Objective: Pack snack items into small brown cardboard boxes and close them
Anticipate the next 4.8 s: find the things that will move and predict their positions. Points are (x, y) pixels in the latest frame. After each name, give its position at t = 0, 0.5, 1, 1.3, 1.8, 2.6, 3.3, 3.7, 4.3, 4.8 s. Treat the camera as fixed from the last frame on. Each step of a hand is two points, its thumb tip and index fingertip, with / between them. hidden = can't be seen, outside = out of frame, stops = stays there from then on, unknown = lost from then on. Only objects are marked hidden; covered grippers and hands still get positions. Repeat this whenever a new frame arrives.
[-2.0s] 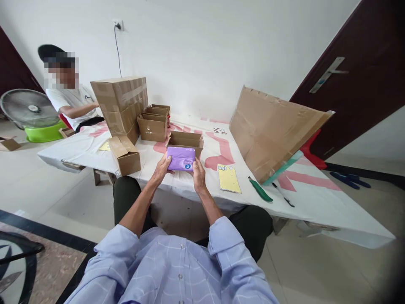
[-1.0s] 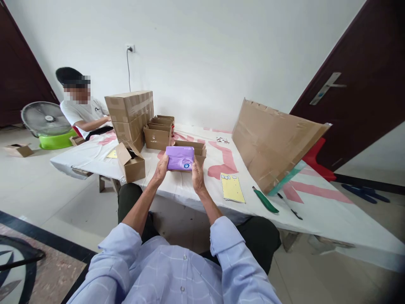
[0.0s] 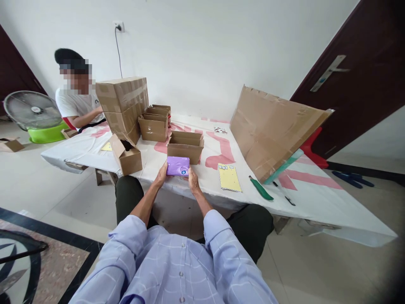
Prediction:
purple soft pack: (178, 166) (177, 157) (178, 148) (173, 161) (157, 150) (152, 143) (154, 140) (153, 140) (153, 140) (154, 134)
small brown cardboard box: (185, 147) (185, 147) (185, 147) (185, 147) (185, 147) (188, 136) (200, 139) (198, 143) (196, 146) (192, 149)
left hand: (168, 160)/(171, 159) (166, 151)/(171, 150) (171, 144)/(172, 139) (170, 167)/(169, 153) (152, 157)/(149, 149) (150, 148)/(144, 141) (158, 144)/(149, 140) (160, 145)/(154, 143) (159, 146)/(153, 146) (160, 140)/(154, 140)
right hand: (189, 166)/(185, 163) (188, 158)/(185, 153) (189, 149)/(187, 143) (181, 168)/(183, 154) (193, 165)/(203, 154) (195, 153)/(192, 147) (213, 156)/(213, 155) (212, 161)/(211, 158) (211, 161)/(209, 160) (209, 163)/(207, 161)

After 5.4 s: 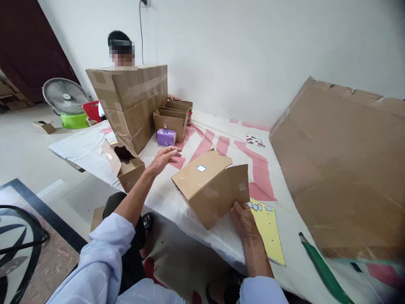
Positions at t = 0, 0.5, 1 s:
small brown cardboard box: (209, 186) (202, 196) (198, 206)
left hand: (179, 150)/(181, 151) (182, 197)/(188, 175) (177, 210)/(182, 189)
right hand: (233, 200)/(231, 192) (230, 206)/(227, 195) (231, 218)/(228, 205)

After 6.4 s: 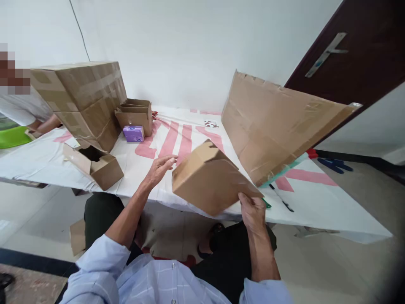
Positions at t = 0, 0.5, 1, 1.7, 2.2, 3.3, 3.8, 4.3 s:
small brown cardboard box: (210, 179) (158, 187) (134, 180) (157, 155) (130, 135) (125, 132) stops
left hand: (176, 160)/(179, 159) (142, 194)/(140, 176) (118, 185)/(125, 185) (167, 174)/(147, 161) (147, 147)/(128, 143) (86, 166)/(70, 153) unknown
right hand: (238, 191)/(238, 187) (182, 206)/(169, 203) (123, 208)/(115, 205) (168, 165)/(165, 164) (143, 147)/(140, 139) (155, 187)/(152, 182) (148, 189)/(148, 186) (150, 190)/(151, 185)

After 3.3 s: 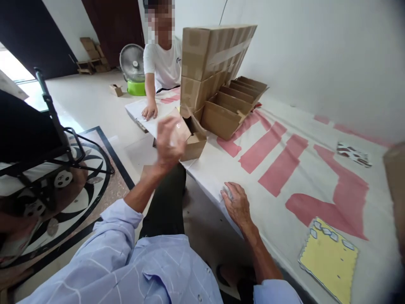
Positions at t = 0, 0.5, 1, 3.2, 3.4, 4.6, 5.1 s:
small brown cardboard box: (150, 177) (150, 177) hidden (235, 189) (241, 191) hidden hidden
white paper cup: hidden hidden (152, 199) hidden hidden (160, 208) (155, 205)
right hand: (223, 190)/(222, 183) (215, 188)/(216, 183) (216, 189)/(218, 184) (236, 215)/(280, 195) (240, 213)/(273, 195) unknown

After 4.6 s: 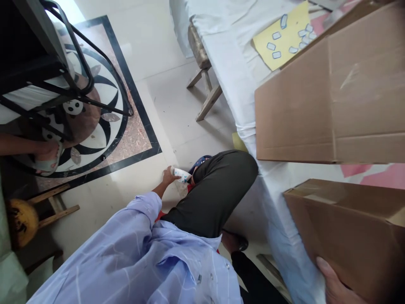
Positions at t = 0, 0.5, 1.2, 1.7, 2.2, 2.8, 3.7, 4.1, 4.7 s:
small brown cardboard box: hidden hidden (364, 235) outside outside outside outside outside outside
blue snack packet: (337, 232) (337, 232) (337, 232) (337, 232) (337, 232) (368, 277) hidden hidden hidden
white paper cup: (182, 175) (179, 174) (177, 183) (170, 232) stops
left hand: (181, 178)/(172, 168) (178, 173)/(175, 171) (209, 137)/(210, 127) outside (358, 290)/outside (355, 278)/outside outside outside outside

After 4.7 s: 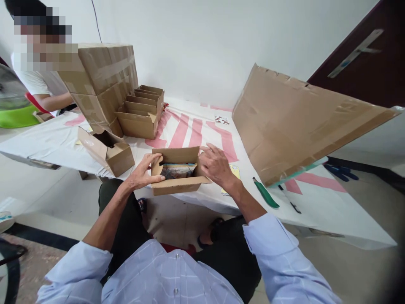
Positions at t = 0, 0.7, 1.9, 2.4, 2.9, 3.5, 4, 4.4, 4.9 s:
small brown cardboard box: (178, 171) (176, 173) hidden (187, 140) stops
blue snack packet: (178, 171) (174, 174) (210, 142) (183, 168) (187, 173) (183, 171) (181, 170) (186, 153) (195, 140)
left hand: (164, 177)/(163, 156) (154, 188)/(158, 155) unknown
right hand: (202, 164)/(196, 162) (189, 173)/(188, 173) (217, 143)/(220, 150) (191, 172)/(192, 166) (198, 179)/(201, 166) (195, 172)/(192, 168) (189, 168)/(189, 169) unknown

